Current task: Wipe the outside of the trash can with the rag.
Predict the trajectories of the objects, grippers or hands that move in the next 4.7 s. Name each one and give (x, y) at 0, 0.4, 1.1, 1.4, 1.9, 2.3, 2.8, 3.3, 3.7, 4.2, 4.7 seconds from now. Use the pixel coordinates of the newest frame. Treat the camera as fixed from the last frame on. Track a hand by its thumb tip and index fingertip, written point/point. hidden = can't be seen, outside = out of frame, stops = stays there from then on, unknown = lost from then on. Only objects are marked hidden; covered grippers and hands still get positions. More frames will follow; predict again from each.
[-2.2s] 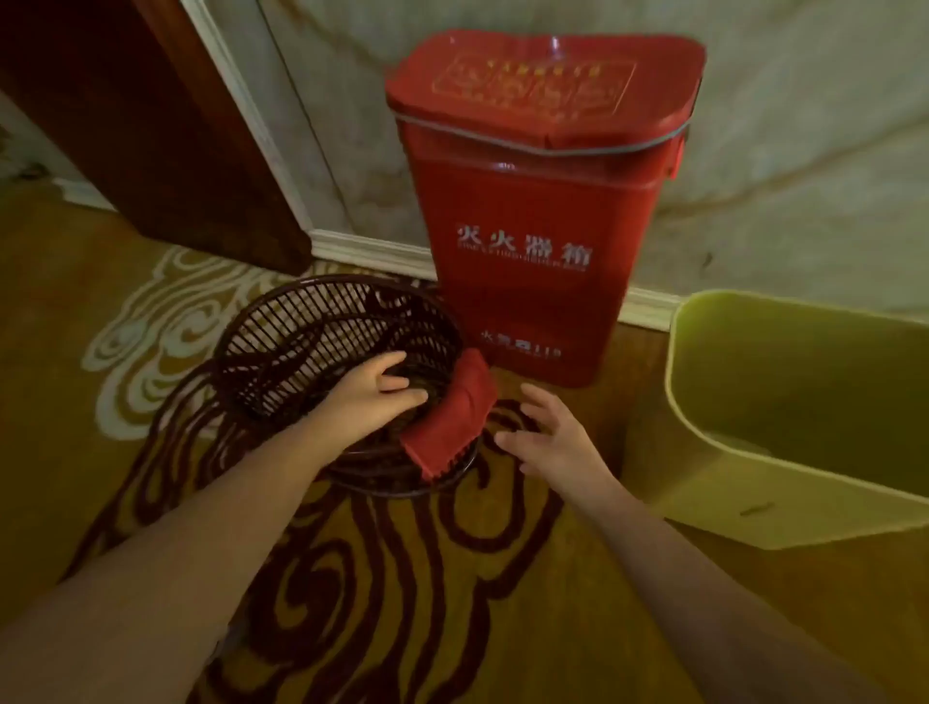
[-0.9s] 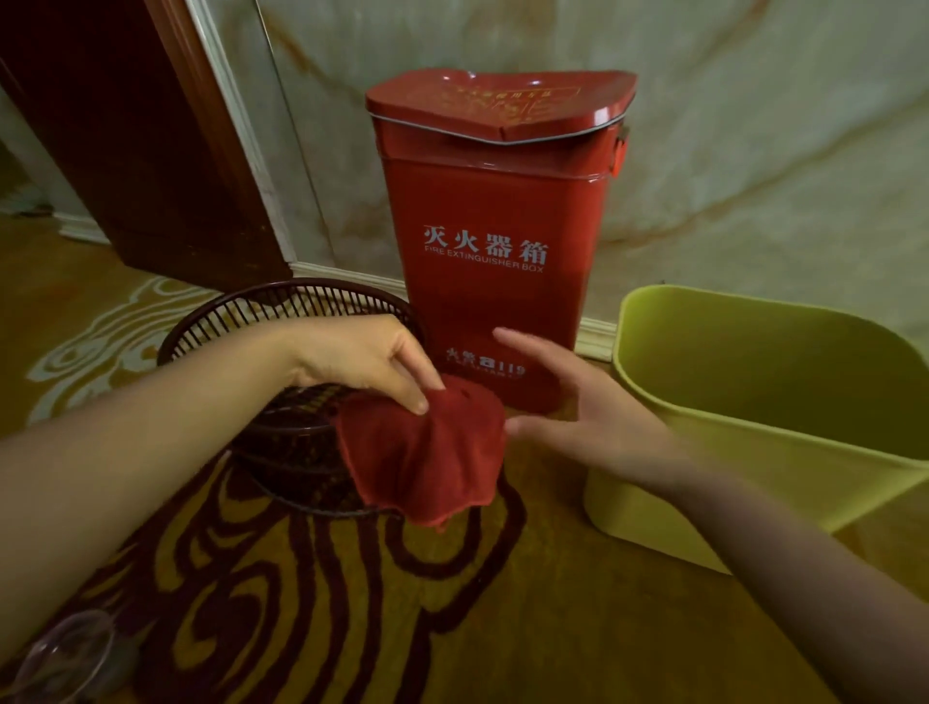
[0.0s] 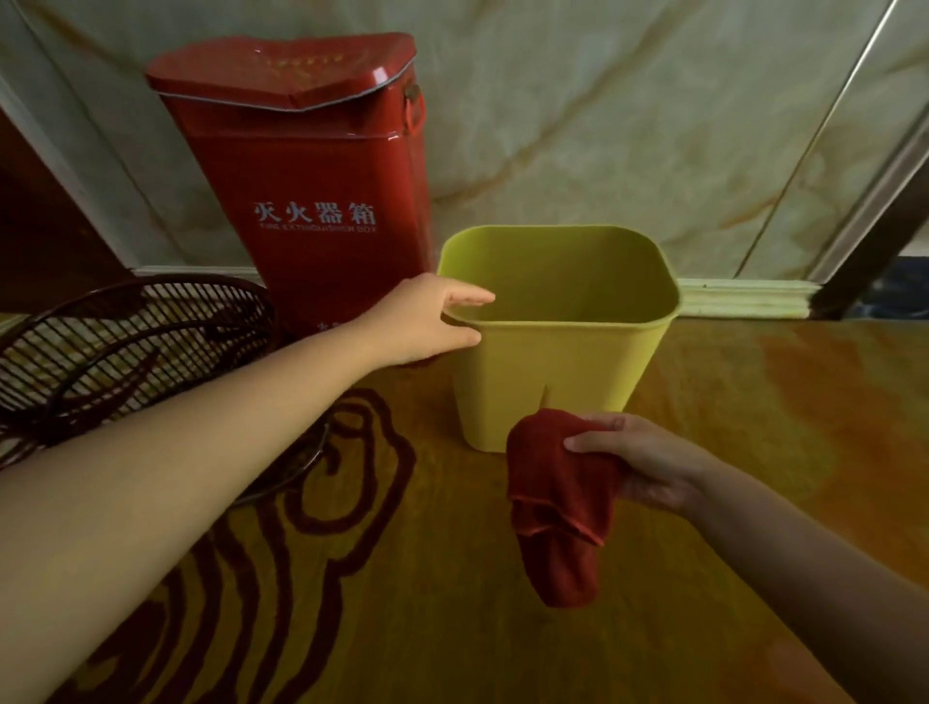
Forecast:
red rag: (562, 501) (646, 484) (676, 325) (576, 372) (587, 370) (580, 423) (663, 462) (677, 436) (662, 397) (689, 362) (565, 308)
yellow plastic trash can: (555, 334) (537, 338) (543, 455) (536, 466) (539, 463) (541, 452) (552, 448) (569, 423) (573, 414) (591, 378) (603, 372)
left hand: (482, 340)/(495, 294) (540, 332)/(547, 326) (474, 357)/(477, 353) (457, 374)/(463, 370) (455, 395)/(467, 369) (449, 398)/(465, 379) (471, 402)/(481, 411) (534, 320)/(541, 326) (501, 357)/(512, 341) (519, 296)/(530, 292) (534, 324)/(552, 277)
right hand: (561, 453)/(543, 435) (648, 444)/(651, 442) (652, 303)/(656, 288) (649, 359)/(682, 305) (515, 380)/(530, 331) (507, 482)/(517, 397) (613, 448)/(652, 402) (634, 471)/(661, 394) (620, 378)/(637, 319) (653, 347)/(671, 310) (524, 290)/(538, 226)

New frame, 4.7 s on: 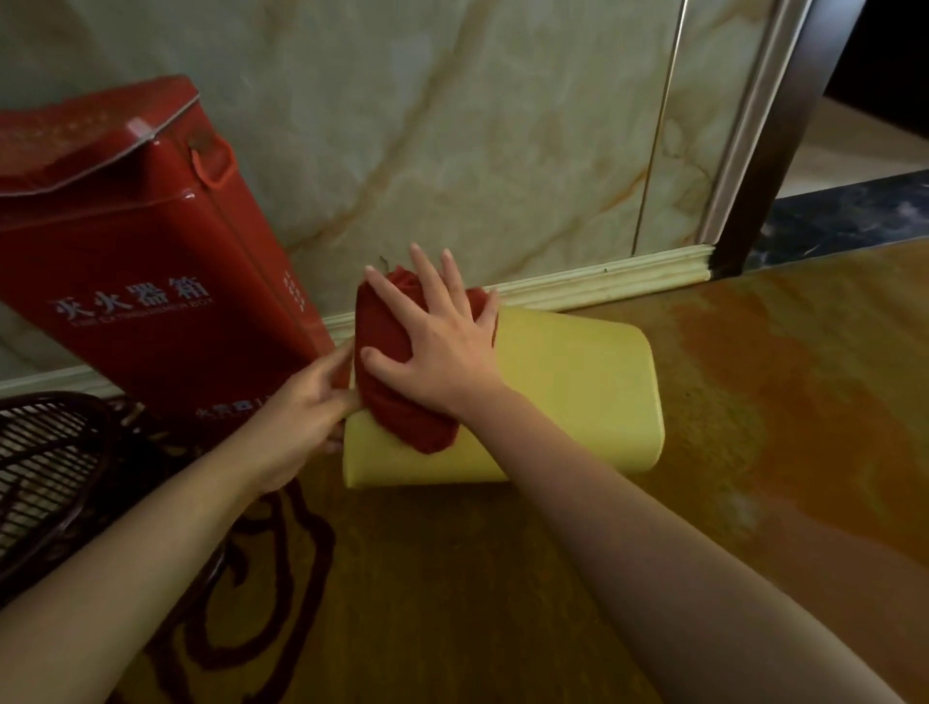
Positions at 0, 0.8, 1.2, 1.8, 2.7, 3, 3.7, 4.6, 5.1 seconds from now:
red rag: (414, 360) (439, 373) (538, 328) (457, 414) (547, 447) (525, 470) (545, 451) (514, 363) (512, 366)
yellow plastic trash can: (505, 399) (488, 417) (479, 389) (442, 494) (430, 481) (425, 489) (412, 424) (427, 382) (387, 396)
left hand: (384, 386)/(393, 327) (366, 446)/(350, 360) (370, 406)/(356, 349) (325, 371)/(336, 355) (319, 445)/(340, 414) (337, 593)/(317, 477) (349, 366)/(376, 356) (370, 356)/(379, 312) (368, 294)/(396, 275)
right hand: (361, 349)/(364, 271) (387, 407)/(385, 339) (530, 299)/(542, 286) (438, 397)/(437, 347) (536, 420)/(543, 400) (512, 431)/(535, 401) (534, 400)/(532, 389) (535, 318)/(536, 302) (506, 357)/(500, 326)

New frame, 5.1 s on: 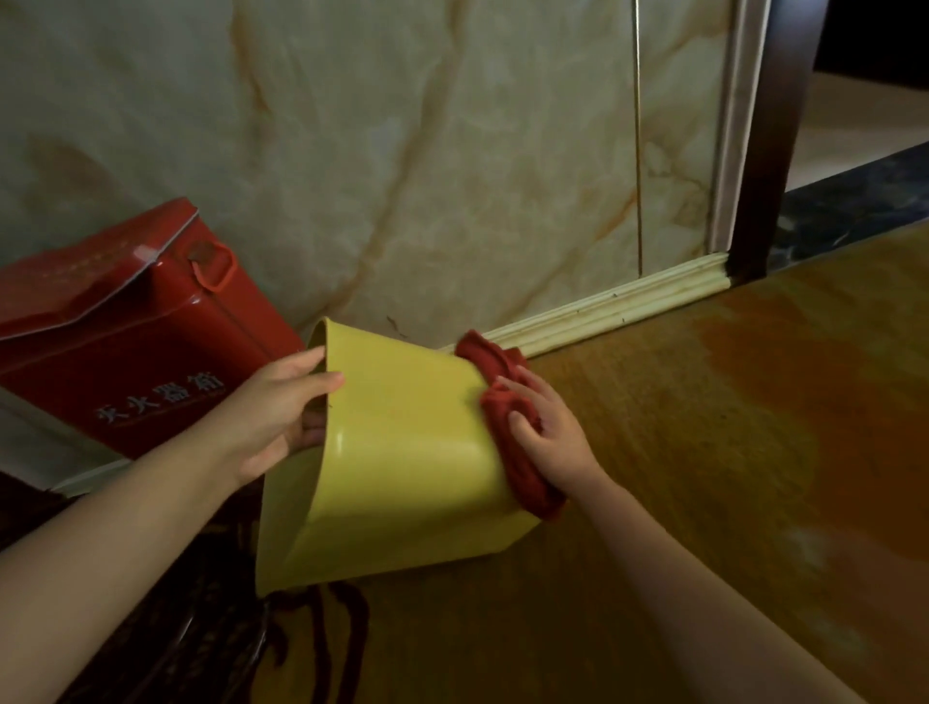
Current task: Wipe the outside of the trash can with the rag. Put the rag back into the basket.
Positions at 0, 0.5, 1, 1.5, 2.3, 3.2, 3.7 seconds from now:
red rag: (511, 421) (559, 438) (500, 375) (542, 535) (485, 684) (51, 643) (109, 596)
yellow plastic trash can: (404, 457) (421, 412) (435, 395) (509, 371) (516, 360) stops
left hand: (348, 377)/(374, 354) (351, 405)/(329, 405) (422, 363)/(414, 361) (450, 382)/(428, 383) (461, 639)/(452, 580) outside (55, 613)/(58, 596)
right hand: (502, 414)/(495, 381) (576, 395)/(568, 391) (485, 387)/(508, 331) (519, 481)/(531, 457) (484, 589)/(475, 592) (108, 589)/(107, 565) (125, 546)/(117, 542)

